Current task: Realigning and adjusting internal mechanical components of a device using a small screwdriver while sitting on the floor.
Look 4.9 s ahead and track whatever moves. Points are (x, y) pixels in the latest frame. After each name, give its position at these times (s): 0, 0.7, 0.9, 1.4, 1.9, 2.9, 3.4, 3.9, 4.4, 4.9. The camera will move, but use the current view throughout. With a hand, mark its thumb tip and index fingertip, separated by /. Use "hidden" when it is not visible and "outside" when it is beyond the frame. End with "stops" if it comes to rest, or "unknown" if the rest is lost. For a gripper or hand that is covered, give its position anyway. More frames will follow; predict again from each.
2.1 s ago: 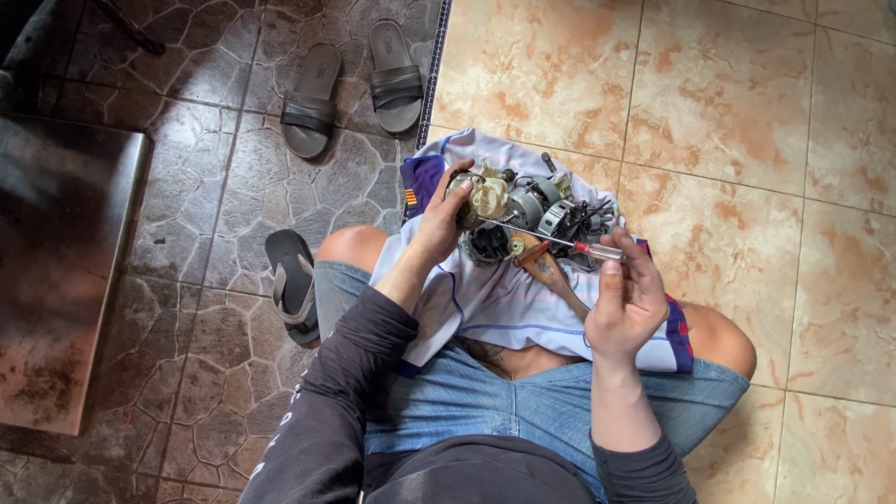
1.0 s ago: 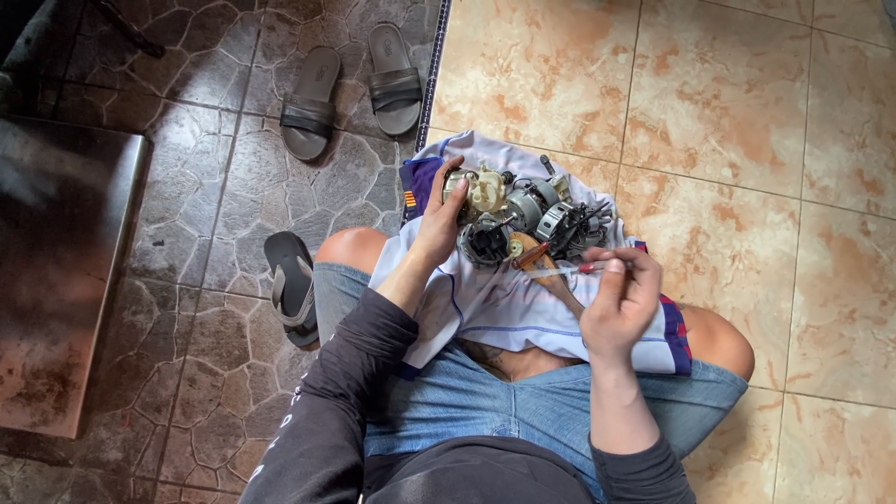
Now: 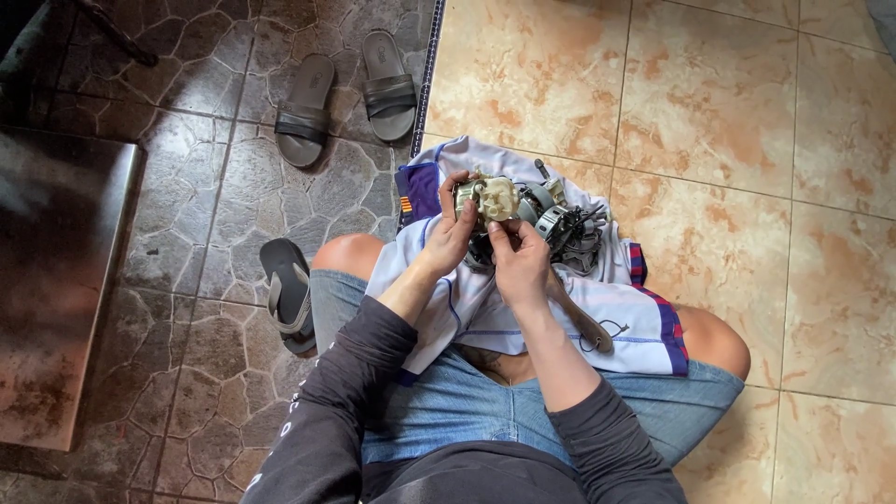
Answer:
round brassy metal motor housing: (469, 197) (448, 197) (448, 196) (484, 211) (475, 217) (463, 206) stops
cream plastic gearbox: (497, 199) (467, 190) (466, 187) (509, 217) (486, 216) stops
left hand: (471, 204)/(467, 172) (446, 179)/(443, 158) (444, 180)/(445, 159) (487, 231)/(485, 174) (459, 194)/(475, 170) (464, 192)/(466, 168) (466, 198)/(468, 172) (475, 208)/(476, 173) (469, 208)/(470, 178) (468, 208)/(464, 174)
right hand: (493, 225)/(491, 230) (520, 219)/(523, 220) (521, 212)/(529, 208) (493, 238)/(511, 221) (553, 250)/(544, 203) (568, 291)/(549, 277) (565, 291)/(545, 279) (568, 294)/(548, 279) (556, 292)/(535, 278) (577, 273)/(550, 256)

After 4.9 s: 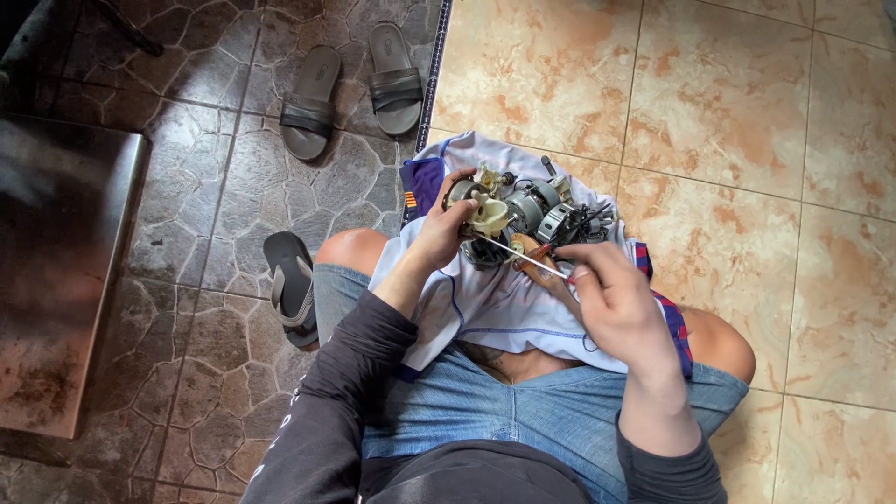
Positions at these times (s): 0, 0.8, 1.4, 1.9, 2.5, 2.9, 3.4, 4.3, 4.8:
red-handled screwdriver: (538, 263) (551, 248) (550, 245) (550, 250) (556, 245) (553, 250) (558, 247) (551, 251) (551, 250)
right hand: (582, 272)/(555, 254) (603, 271)/(618, 254) (613, 269)/(620, 254) (601, 266)/(617, 255) (611, 263)/(619, 240) (608, 270)/(617, 256) (610, 271)/(627, 252) (597, 271)/(616, 251) (599, 270)/(611, 246)

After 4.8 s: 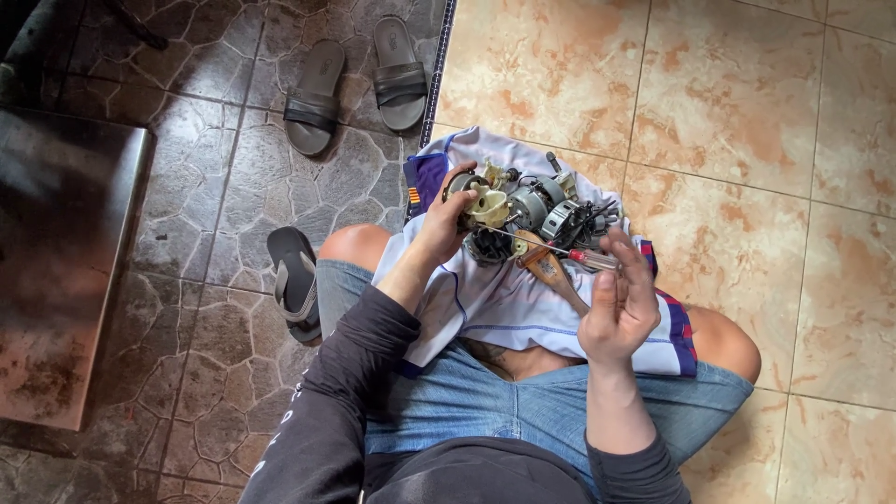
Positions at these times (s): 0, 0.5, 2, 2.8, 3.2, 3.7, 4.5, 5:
right hand: (602, 269)/(613, 246) (606, 268)/(624, 252) (608, 262)/(644, 237) (614, 261)/(639, 237) (613, 259)/(636, 239) (617, 258)/(630, 241) (614, 260)/(625, 248) (619, 257)/(634, 242)

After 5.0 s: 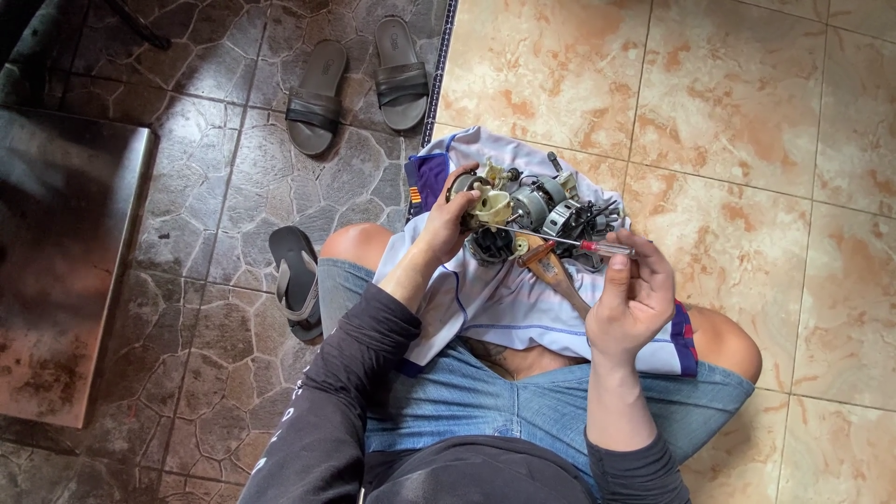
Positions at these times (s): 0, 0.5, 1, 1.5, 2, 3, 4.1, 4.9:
red-handled screwdriver: (564, 242) (563, 243) (562, 240) (563, 241) (564, 240) (536, 284) hidden hidden
cream plastic gearbox: (494, 207) (494, 207) (495, 206) (495, 207) (494, 206) (489, 192) (515, 200) (511, 202)
left hand: (473, 194)/(470, 163) (474, 191)/(470, 163) (475, 194)/(470, 162) (476, 195)/(471, 163) (477, 193)/(471, 162) (472, 188)/(456, 158) (496, 209)/(470, 166) (492, 212)/(473, 165)
right hand: (619, 256)/(634, 241) (612, 256)/(623, 239) (616, 258)/(632, 240) (608, 256)/(633, 241) (615, 256)/(636, 239) (590, 251)/(585, 241) (513, 224)/(508, 224) (513, 228)/(514, 225)

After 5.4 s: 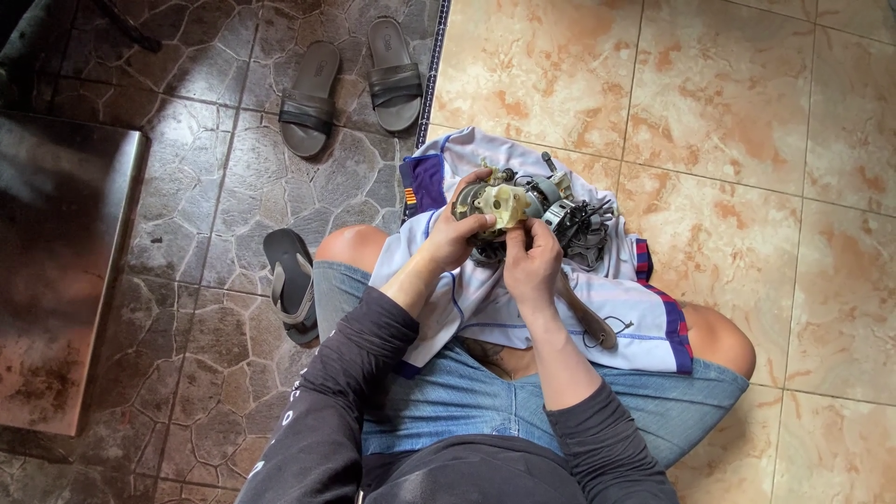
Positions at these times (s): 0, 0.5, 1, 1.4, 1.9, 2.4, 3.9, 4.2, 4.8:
round brassy metal motor housing: (475, 204) (470, 202) (458, 196) (473, 203) (456, 197) (466, 204) (508, 246) (508, 248) (521, 257)
cream plastic gearbox: (504, 206) (495, 198) (483, 188) (518, 204) (559, 212) (522, 200) (339, 148) stops
left hand: (492, 218)/(483, 168) (481, 207)/(477, 165) (469, 197)/(461, 156) (485, 203)/(478, 163) (475, 180)/(451, 174) (445, 171)/(472, 165) (485, 203)/(514, 210) (494, 212)/(507, 222) (421, 183)/(421, 178)
right hand: (517, 222)/(510, 229) (508, 231)/(508, 233) (527, 205)/(529, 210) (519, 207)/(530, 189) (587, 212)/(572, 199) (524, 197)/(539, 191) (486, 278)/(519, 220) (486, 279)/(518, 225) (502, 290)/(538, 235)

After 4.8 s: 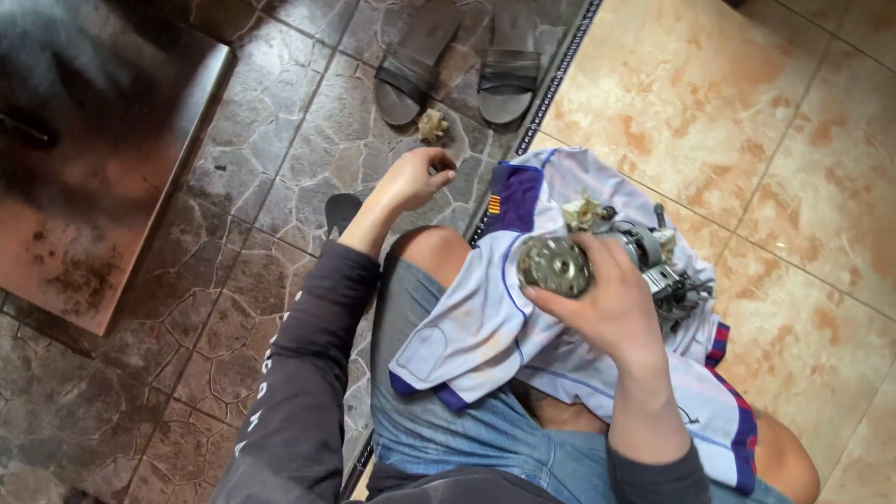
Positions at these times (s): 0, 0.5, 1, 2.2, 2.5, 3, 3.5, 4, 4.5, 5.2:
red-handled screwdriver: hidden (573, 213) hidden hidden hidden hidden (691, 393) (691, 351) (691, 297) (633, 287)
round brassy metal motor housing: (553, 267) (557, 277) (562, 287) (536, 241) (521, 210) (571, 249) (631, 277) stops
cream plastic gearbox: (433, 126) (467, 155) (536, 225) (516, 190) (516, 190) (516, 190) (516, 190) hidden hidden hidden
gray metal motor housing with dark interior: (529, 269) (529, 269) (529, 269) (529, 269) (529, 269) (529, 261) (529, 256) (547, 235) (544, 222) (541, 227)
left hand: (452, 176)/(452, 170) (465, 170)/(455, 159) (532, 240)/(524, 224) (519, 221)/(528, 201) (494, 187)/(505, 174) (531, 220)/(545, 203) (515, 286)/(530, 221) (523, 215)/(527, 185) (497, 175)/(520, 175) (496, 172)/(530, 185)
right hand: (530, 300)/(573, 245) (481, 232)/(483, 158) (556, 307)/(566, 241) (556, 271)/(581, 222) (624, 288)/(630, 240) (537, 277)/(595, 220) (599, 285)/(647, 290) (619, 285)/(643, 269) (678, 301)/(677, 266) (675, 306)/(668, 309)

